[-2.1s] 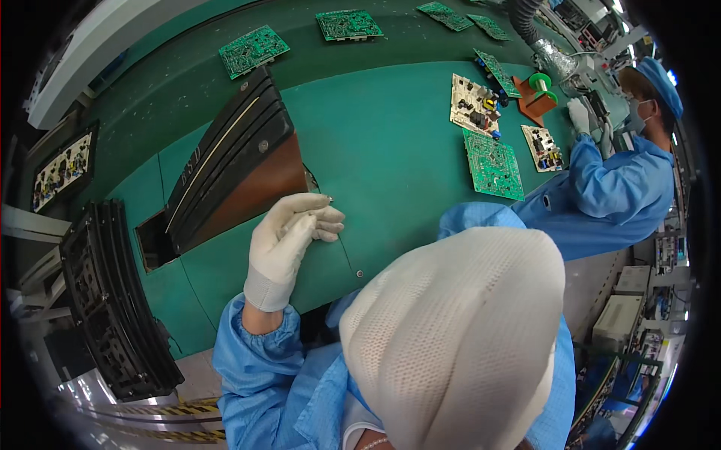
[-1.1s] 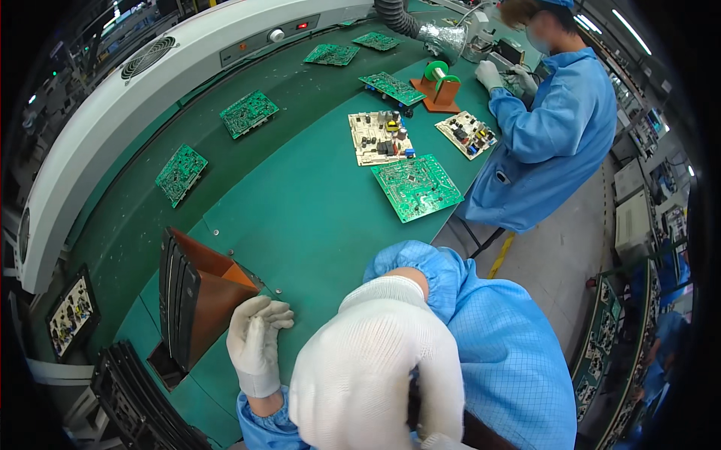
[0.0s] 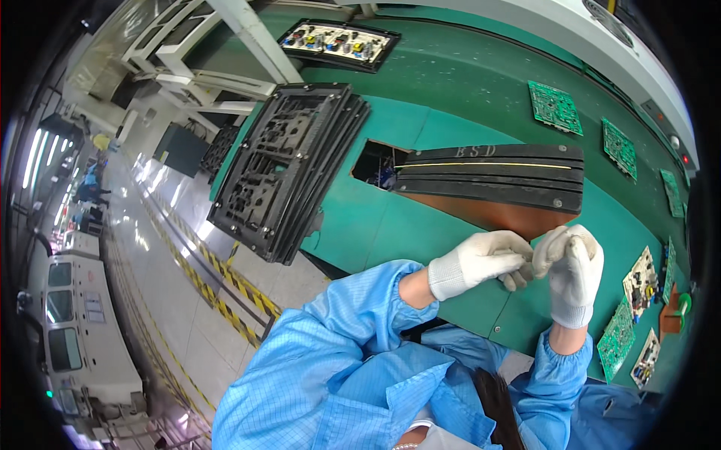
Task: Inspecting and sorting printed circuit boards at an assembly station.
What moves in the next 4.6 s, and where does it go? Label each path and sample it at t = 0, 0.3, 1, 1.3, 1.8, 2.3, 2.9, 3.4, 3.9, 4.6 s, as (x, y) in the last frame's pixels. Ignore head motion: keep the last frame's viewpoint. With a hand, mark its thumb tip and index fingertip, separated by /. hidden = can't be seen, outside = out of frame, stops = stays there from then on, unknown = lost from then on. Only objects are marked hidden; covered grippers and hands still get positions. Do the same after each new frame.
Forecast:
black carrier tray with cream circuit boards: (337, 44) (337, 44) (337, 44) (337, 44) (337, 44) (337, 44) (337, 44) (376, 50) (375, 45) (379, 29)
left hand: (519, 258)/(530, 256) (523, 254)/(533, 253) (524, 257)/(532, 258) (522, 256)/(530, 256) (517, 257)/(527, 253) (515, 254)/(524, 255) (429, 129)/(436, 126) (365, 50)/(368, 62) (378, 44)/(382, 49) (327, 8)/(341, 16)

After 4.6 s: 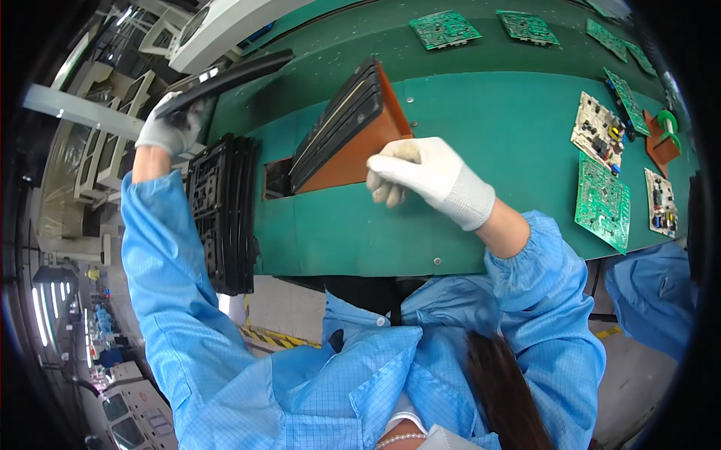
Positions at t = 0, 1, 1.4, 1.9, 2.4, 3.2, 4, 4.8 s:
black carrier tray with cream circuit boards: (220, 82) (209, 214) stops
left hand: (179, 92)/(191, 91) (175, 239)/(175, 235) (173, 242)/(172, 235) (227, 290)/(204, 277) (190, 285)/(186, 280) (175, 271)/(169, 266) (169, 238)/(165, 224) (205, 215)/(198, 207)
right hand: (374, 164)/(377, 187) (384, 169)/(389, 191) (381, 186)/(389, 203) (383, 203)/(390, 215) stops

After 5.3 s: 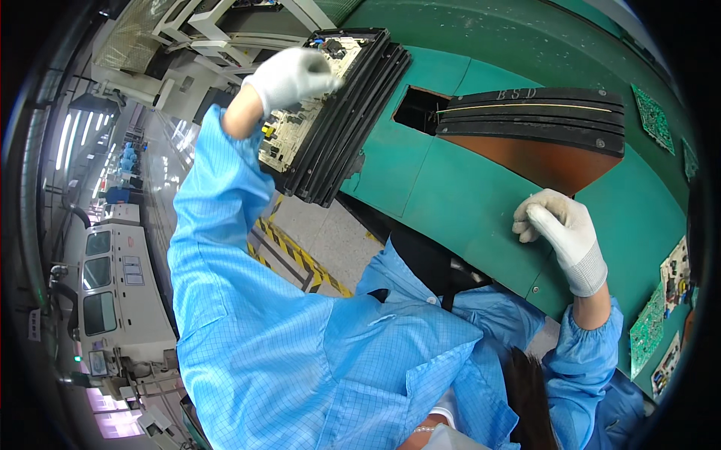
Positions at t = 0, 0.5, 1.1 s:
left hand: (338, 86)/(323, 78) (363, 57)/(351, 43) (336, 29)/(331, 18)

